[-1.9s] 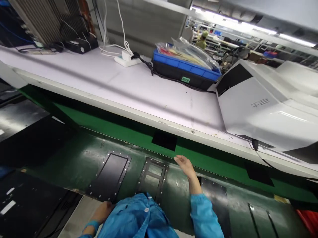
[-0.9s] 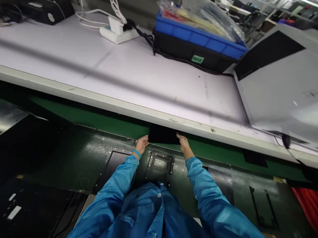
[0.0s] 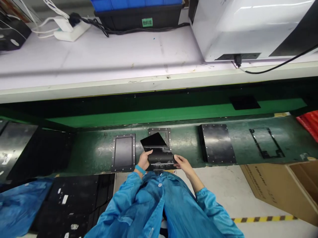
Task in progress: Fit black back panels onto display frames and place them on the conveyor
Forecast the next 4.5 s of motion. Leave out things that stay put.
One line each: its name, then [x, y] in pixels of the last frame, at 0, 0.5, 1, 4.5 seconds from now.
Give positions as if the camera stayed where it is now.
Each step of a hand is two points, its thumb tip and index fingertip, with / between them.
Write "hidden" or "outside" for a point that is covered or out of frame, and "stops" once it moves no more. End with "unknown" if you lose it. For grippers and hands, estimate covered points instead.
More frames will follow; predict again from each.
left hand: [153, 150]/[152, 150] [158, 149]/[156, 149] [155, 157]/[151, 159] [150, 137]/[148, 137]
right hand: [171, 157]/[172, 161] [169, 154]/[171, 159] [168, 153]/[170, 158] [164, 137]/[166, 133]

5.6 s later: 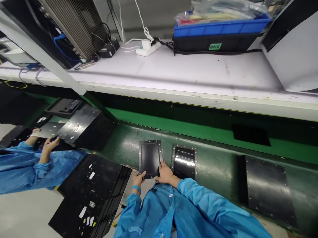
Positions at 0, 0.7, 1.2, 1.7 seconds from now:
black studded cover plate: [151, 159] [176, 165] [183, 169] [199, 176]
left hand: [146, 171]/[143, 173] [168, 162]/[166, 163] [174, 169]/[173, 166] [189, 177]/[189, 171]
right hand: [155, 180]/[160, 166] [187, 166]/[185, 169] [197, 174]/[198, 174] [216, 174]/[218, 178]

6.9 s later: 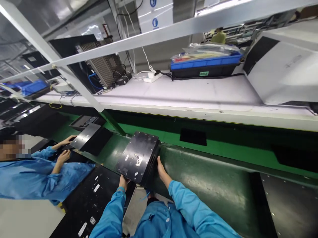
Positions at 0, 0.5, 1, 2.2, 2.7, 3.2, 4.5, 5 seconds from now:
stack of black trays: [140, 163] [138, 159] [133, 155] [140, 159] stops
black studded cover plate with stickers: [138, 157] [137, 156] [135, 154] [186, 174] [177, 160] [175, 165] [134, 158] [134, 158]
black frame tray with cutouts: hidden hidden hidden hidden hidden [191, 180] hidden [196, 175]
glossy black panel: [193, 137] [193, 137] [193, 137] [193, 137] [193, 137] [193, 137] [193, 137] [176, 156]

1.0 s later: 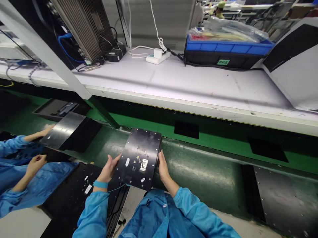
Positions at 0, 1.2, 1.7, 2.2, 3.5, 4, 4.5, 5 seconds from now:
stack of black trays: [140, 162] [151, 168] stops
black studded cover plate with stickers: [139, 158] [196, 176] [185, 161] [186, 167] [142, 166] stops
black frame tray with cutouts: hidden hidden hidden [199, 179] hidden [204, 175] stops
glossy black panel: [186, 130] [186, 130] [186, 130] [186, 130] [186, 130] [173, 149] [178, 181] [190, 177]
left hand: [116, 155]/[126, 155] [198, 178]/[197, 171] [183, 170]/[181, 172] [176, 169]/[175, 168] [123, 206]/[125, 208] [171, 188]/[167, 179] [197, 186]/[195, 180] [207, 191]/[215, 187]
right hand: [159, 154]/[160, 149] [193, 172]/[191, 169] [178, 165]/[184, 163] [204, 170]/[200, 165] unknown

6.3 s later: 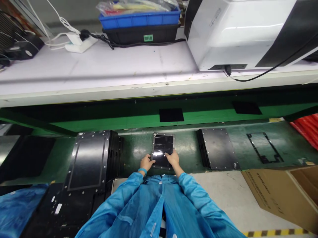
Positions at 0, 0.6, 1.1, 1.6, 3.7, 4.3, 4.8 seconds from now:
black studded cover plate with stickers: [88, 162] [88, 162] [88, 162] [88, 162] [158, 156] [161, 157] [224, 155]
left hand: [154, 161]/[151, 158] [155, 169]/[151, 167] [155, 169]/[151, 169] [153, 143]/[151, 138] [149, 161]/[149, 160] [154, 162]/[154, 159] [212, 162]/[212, 153]
right hand: [165, 153]/[169, 150] [172, 169]/[176, 167] [172, 169]/[176, 169] [168, 141]/[170, 137] [169, 151]/[169, 154] [170, 152]/[172, 154] [231, 148]/[233, 146]

